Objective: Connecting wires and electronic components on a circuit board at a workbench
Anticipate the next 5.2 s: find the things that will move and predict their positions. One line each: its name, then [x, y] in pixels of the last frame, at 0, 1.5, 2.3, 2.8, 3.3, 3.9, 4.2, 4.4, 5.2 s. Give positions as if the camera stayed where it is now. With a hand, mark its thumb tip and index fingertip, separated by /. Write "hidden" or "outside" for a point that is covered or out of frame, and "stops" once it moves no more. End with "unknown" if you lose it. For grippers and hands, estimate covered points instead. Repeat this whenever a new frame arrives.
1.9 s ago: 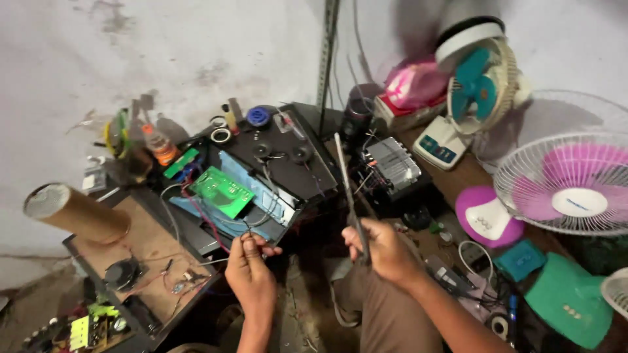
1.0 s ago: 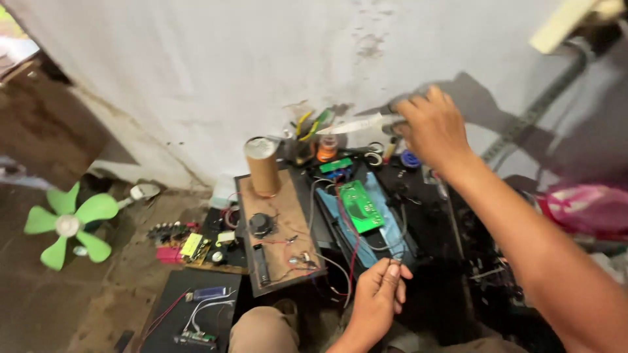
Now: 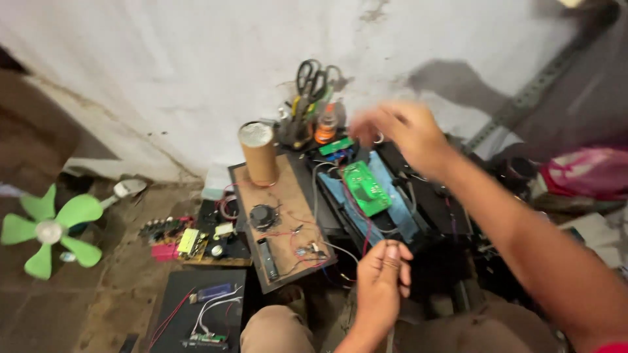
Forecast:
thin black cable with yellow plugs: [392, 241] outside [584, 247] [527, 226] [535, 226] [523, 231] [521, 232] [520, 231] [527, 228]
left hand: [395, 247]/[409, 259] [526, 158]/[481, 142] [540, 176]/[535, 172] [504, 198]/[508, 196] [529, 227]/[529, 220] [515, 298]/[512, 284] [501, 307]/[491, 296] [489, 313]/[479, 300] [473, 322]/[469, 310]
right hand: [366, 118]/[350, 129] outside [603, 236]/[592, 236] [539, 227]/[536, 231] [540, 221]/[545, 222] [535, 224]/[548, 220] [529, 224]/[543, 222] [530, 224]/[533, 221] [537, 222]/[537, 215]

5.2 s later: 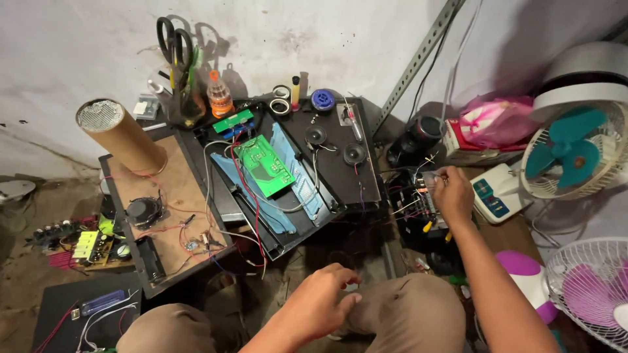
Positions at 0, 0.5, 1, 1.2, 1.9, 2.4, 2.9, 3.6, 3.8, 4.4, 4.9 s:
thin black cable with yellow plugs: [432, 188] [432, 188] [428, 192] [428, 191] [446, 180] [492, 153] outside [466, 174] [451, 174] [448, 179] [447, 182]
left hand: [358, 297]/[358, 284] [351, 300]/[352, 282] [348, 300]/[347, 284] [348, 301]/[347, 286] [350, 303]/[350, 287] [409, 229]/[415, 213] [494, 152]/[481, 154] [426, 157]/[418, 147] [426, 164]/[421, 154] [432, 175]/[438, 170] [430, 175]/[437, 169]
right hand: [440, 181]/[440, 175] [443, 182]/[446, 176] [432, 179]/[442, 176] [431, 180]/[441, 177] [453, 171]/[447, 175] [492, 140]/[490, 144] outside [483, 168]/[481, 170] [461, 174]/[460, 178] [449, 187]/[454, 185] [444, 189]/[455, 185]

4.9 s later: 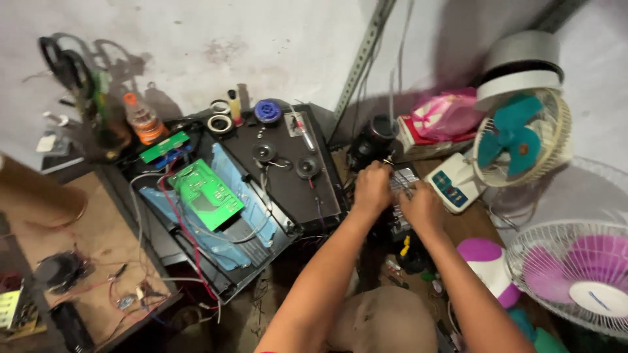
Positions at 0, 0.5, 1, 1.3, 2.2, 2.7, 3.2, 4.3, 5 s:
thin black cable with yellow plugs: [402, 186] [399, 185] [403, 211] stops
gray cable with white connectors: [269, 204] [269, 204] [266, 199] [268, 202] [246, 186] [219, 228] [247, 226] [253, 217] [239, 214]
red, blue and white wires with connectors: [204, 280] [204, 280] [204, 280] [204, 280] [204, 280] [204, 280] [204, 280] [222, 310] [203, 317]
left hand: [384, 183]/[390, 175] [391, 190]/[388, 183] [132, 218]/[118, 201] [53, 257]/[37, 238] [85, 225]/[82, 208] [192, 283]/[171, 288] [199, 270]/[199, 282] outside outside/[160, 341]
right hand: [401, 193]/[411, 187] [401, 178]/[409, 165] [265, 188]/[276, 186] [260, 196]/[269, 193] [227, 162]/[232, 159] [215, 210]/[214, 206] [250, 213]/[243, 212] [231, 194]/[243, 208] [239, 201]/[241, 195]

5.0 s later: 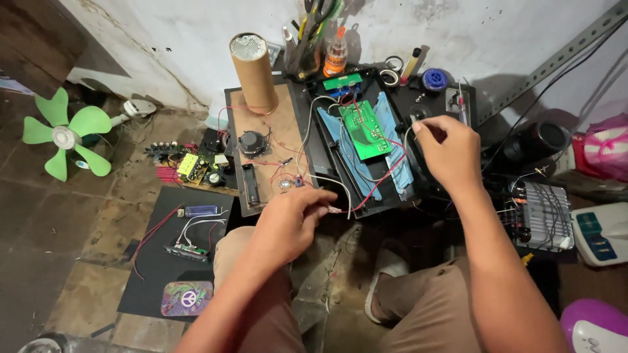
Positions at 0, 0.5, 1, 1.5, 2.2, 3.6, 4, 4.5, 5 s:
red, blue and white wires with connectors: [343, 211] [337, 199] [340, 190] [347, 169] [348, 167] [348, 159] [335, 169] [333, 176] [329, 178]
left hand: [326, 211]/[335, 200] [326, 201]/[331, 179] [259, 171]/[257, 154] [226, 174]/[223, 165] [251, 159]/[252, 152] [276, 172]/[290, 166] [298, 156]/[310, 143] [324, 180]/[324, 177] [317, 182]/[316, 181]
right hand: [416, 129]/[418, 126] [347, 202]/[345, 199] [349, 191]/[347, 190] [358, 169]/[355, 166] [360, 166]/[356, 160] [357, 157]/[354, 152] [348, 169]/[344, 164] [343, 176]/[340, 173] [339, 179]/[334, 174]

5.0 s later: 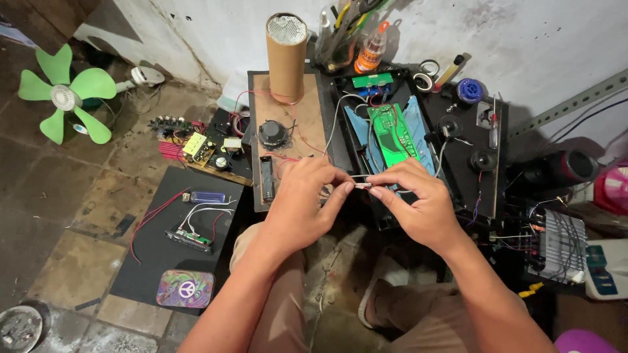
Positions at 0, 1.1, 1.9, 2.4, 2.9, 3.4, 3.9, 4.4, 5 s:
red, blue and white wires with connectors: [361, 184] [362, 187] [360, 187] [358, 188] [360, 189] [363, 195] [354, 201] [356, 174] [367, 177]
left hand: [350, 188]/[349, 187] [354, 190]/[355, 191] [352, 190]/[352, 190] [351, 190]/[351, 193] [353, 190]/[350, 191] [356, 194]/[348, 196] [352, 203]/[339, 208] [340, 173]/[336, 185] [354, 188]/[359, 166]
right hand: [374, 188]/[369, 182] [365, 189]/[363, 186] [365, 188]/[364, 185] [363, 190]/[363, 189] [368, 189]/[360, 187] [368, 193]/[364, 196] [359, 199]/[364, 212] [376, 170]/[370, 181] [392, 167]/[375, 179]

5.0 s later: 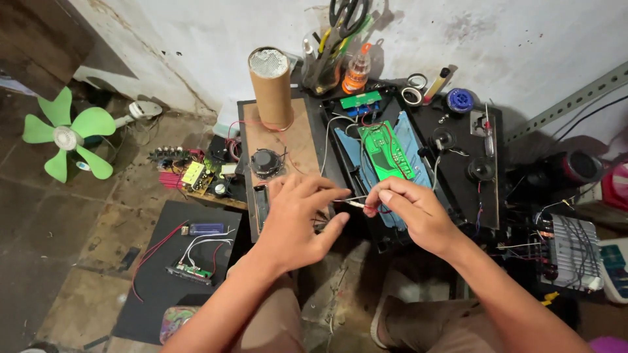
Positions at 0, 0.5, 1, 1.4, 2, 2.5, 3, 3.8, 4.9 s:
red, blue and white wires with connectors: [357, 204] [358, 209] [358, 210] [359, 210] [359, 211] [363, 213] [359, 210] [359, 211] [359, 221]
left hand: [344, 218]/[348, 195] [352, 208]/[352, 207] [356, 210]/[352, 209] [352, 219]/[353, 211] [347, 210]/[352, 211] [352, 213]/[351, 215] [348, 210]/[348, 212] [350, 212]/[351, 212] [352, 225]/[347, 228]
right hand: [382, 193]/[366, 205] [380, 201]/[366, 207] [364, 214]/[362, 210] [366, 213]/[364, 217] [368, 211]/[362, 219] [369, 213]/[366, 220] [370, 211]/[363, 210] [368, 214]/[358, 218] [366, 220]/[366, 228]

